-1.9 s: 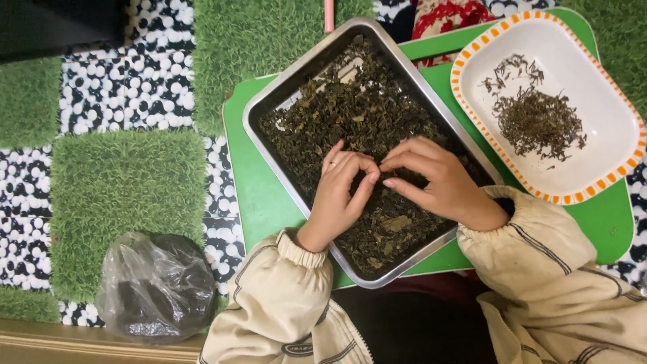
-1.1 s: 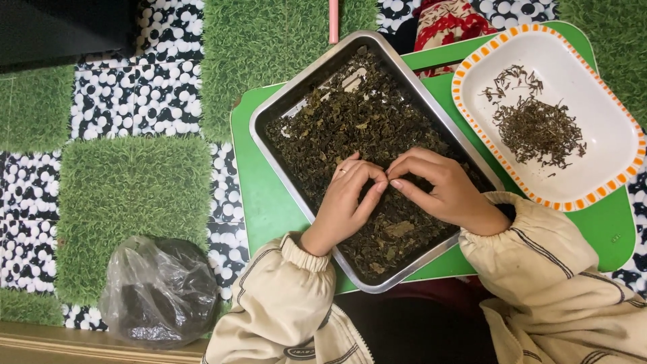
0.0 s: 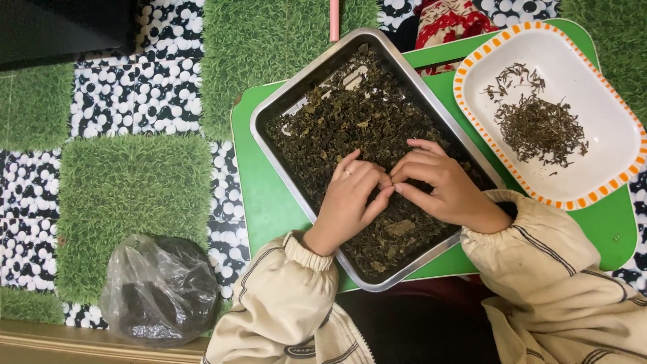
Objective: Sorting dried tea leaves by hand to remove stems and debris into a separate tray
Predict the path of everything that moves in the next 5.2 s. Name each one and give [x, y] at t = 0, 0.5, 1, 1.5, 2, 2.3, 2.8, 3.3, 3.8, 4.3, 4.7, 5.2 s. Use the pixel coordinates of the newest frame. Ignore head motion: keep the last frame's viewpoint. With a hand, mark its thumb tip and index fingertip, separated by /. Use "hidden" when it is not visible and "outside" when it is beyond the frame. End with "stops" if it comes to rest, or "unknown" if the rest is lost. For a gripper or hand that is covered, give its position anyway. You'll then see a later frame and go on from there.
left hand: [392, 188]/[386, 189] [389, 188]/[382, 190] [378, 182]/[374, 187] [386, 184]/[380, 189] [389, 184]/[381, 190] [387, 184]/[382, 186] [378, 172]/[375, 174] [378, 174]/[375, 175] [405, 200]/[408, 176] [367, 141]/[376, 118] [387, 190]/[377, 183] [349, 188]/[352, 176]
right hand: [393, 182]/[391, 190] [390, 184]/[395, 190] [390, 182]/[393, 182] [389, 184]/[390, 182] [423, 159]/[423, 162] [586, 111]/[580, 102] [464, 153]/[453, 147] [446, 156]/[453, 157] [448, 204]/[432, 174] [451, 161]/[445, 148] [436, 162]/[433, 160] [440, 176]/[425, 170]

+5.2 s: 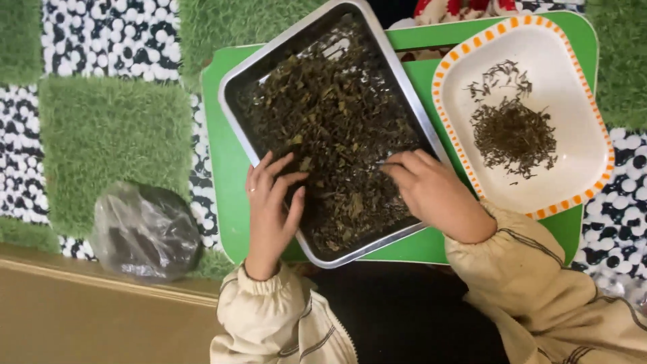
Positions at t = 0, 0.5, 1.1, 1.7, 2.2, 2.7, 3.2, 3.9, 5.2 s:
left hand: [301, 189]/[306, 177] [332, 156]/[314, 100] [330, 179]/[330, 128] [320, 146]/[319, 133] [289, 127]/[303, 120] [287, 133]/[310, 116] [281, 134]/[308, 113] stops
right hand: [395, 181]/[383, 172] [343, 206]/[328, 141] [359, 168]/[347, 150] [350, 160]/[340, 151] [345, 153]/[339, 140] [344, 159]/[342, 145] stops

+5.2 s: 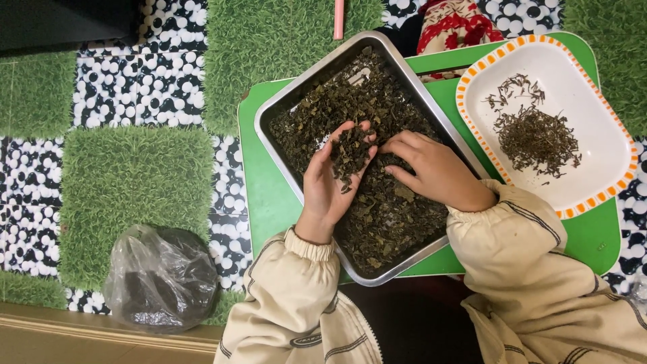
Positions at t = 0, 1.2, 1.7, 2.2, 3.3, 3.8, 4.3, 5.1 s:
left hand: [330, 144]/[354, 123] [326, 142]/[349, 118] [309, 139]/[349, 114] [310, 138]/[352, 113] [318, 145]/[352, 117] stops
right hand: [387, 167]/[383, 153] [386, 168]/[382, 154] [387, 168]/[383, 154] [388, 159]/[383, 151] [372, 163]/[363, 156] [372, 162]/[364, 153] [381, 154]/[373, 148] [369, 167]/[364, 165]

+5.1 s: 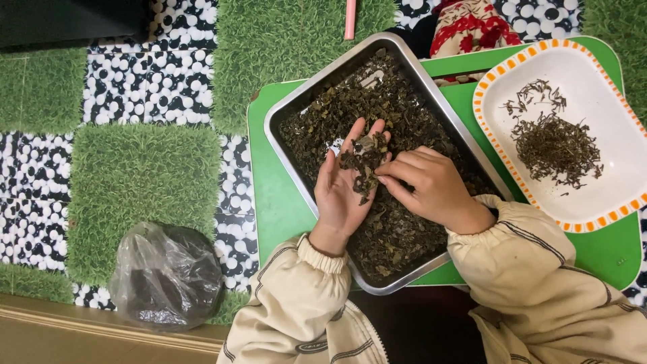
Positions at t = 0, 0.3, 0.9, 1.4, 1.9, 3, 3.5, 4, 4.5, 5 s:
left hand: [330, 152]/[362, 120] [333, 152]/[364, 120] [338, 155]/[364, 122] [339, 155]/[365, 123] [341, 156]/[365, 123] [341, 157]/[367, 123] [315, 149]/[362, 120] [310, 149]/[369, 121] [337, 180]/[380, 128] [376, 165]/[376, 128]
right hand: [381, 175]/[375, 172] [380, 173]/[376, 171] [380, 175]/[373, 173] [380, 176]/[373, 172] [379, 176]/[373, 174] [376, 180]/[371, 172] [387, 169]/[386, 163] [392, 161]/[393, 158] [386, 168]/[382, 159] [388, 203]/[374, 171]

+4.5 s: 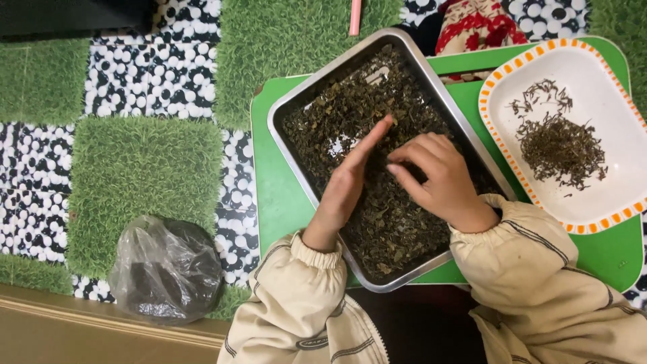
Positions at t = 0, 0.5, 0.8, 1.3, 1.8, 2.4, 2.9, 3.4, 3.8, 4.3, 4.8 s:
handful of dried tea leaves: hidden hidden hidden [390, 181] [371, 164] [371, 163] [377, 168] [381, 171] [381, 171] [377, 169] [375, 166]
left hand: [343, 175]/[386, 124] [381, 161]/[381, 124] [369, 156]/[389, 126] [365, 150]/[396, 153] [339, 140]/[378, 122] [328, 142]/[373, 117] [331, 143]/[382, 119] [337, 145]/[388, 125] [342, 147]/[389, 125] [341, 145]/[386, 125] [336, 145]/[383, 122]
right hand: [390, 165]/[386, 156] [391, 200]/[377, 168] [399, 186]/[391, 160] [377, 188]/[373, 158] [392, 166]/[384, 153] [398, 161]/[389, 154] [397, 158]/[387, 143] [399, 154]/[391, 145] [399, 157]/[393, 150] [403, 151]/[400, 148] [409, 149]/[402, 144]

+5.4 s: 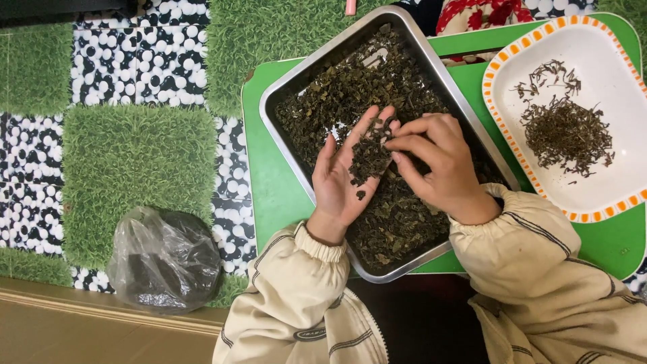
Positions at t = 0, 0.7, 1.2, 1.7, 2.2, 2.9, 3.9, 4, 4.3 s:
handful of dried tea leaves: hidden hidden hidden hidden hidden hidden [382, 159] [373, 153] [364, 143]
left hand: [330, 135]/[376, 107] [334, 136]/[382, 111] [332, 134]/[379, 108] [331, 136]/[376, 108] [328, 138]/[370, 106] [376, 148]/[348, 100] [390, 175]/[389, 143] [391, 164]/[385, 138] [379, 152]/[374, 118]

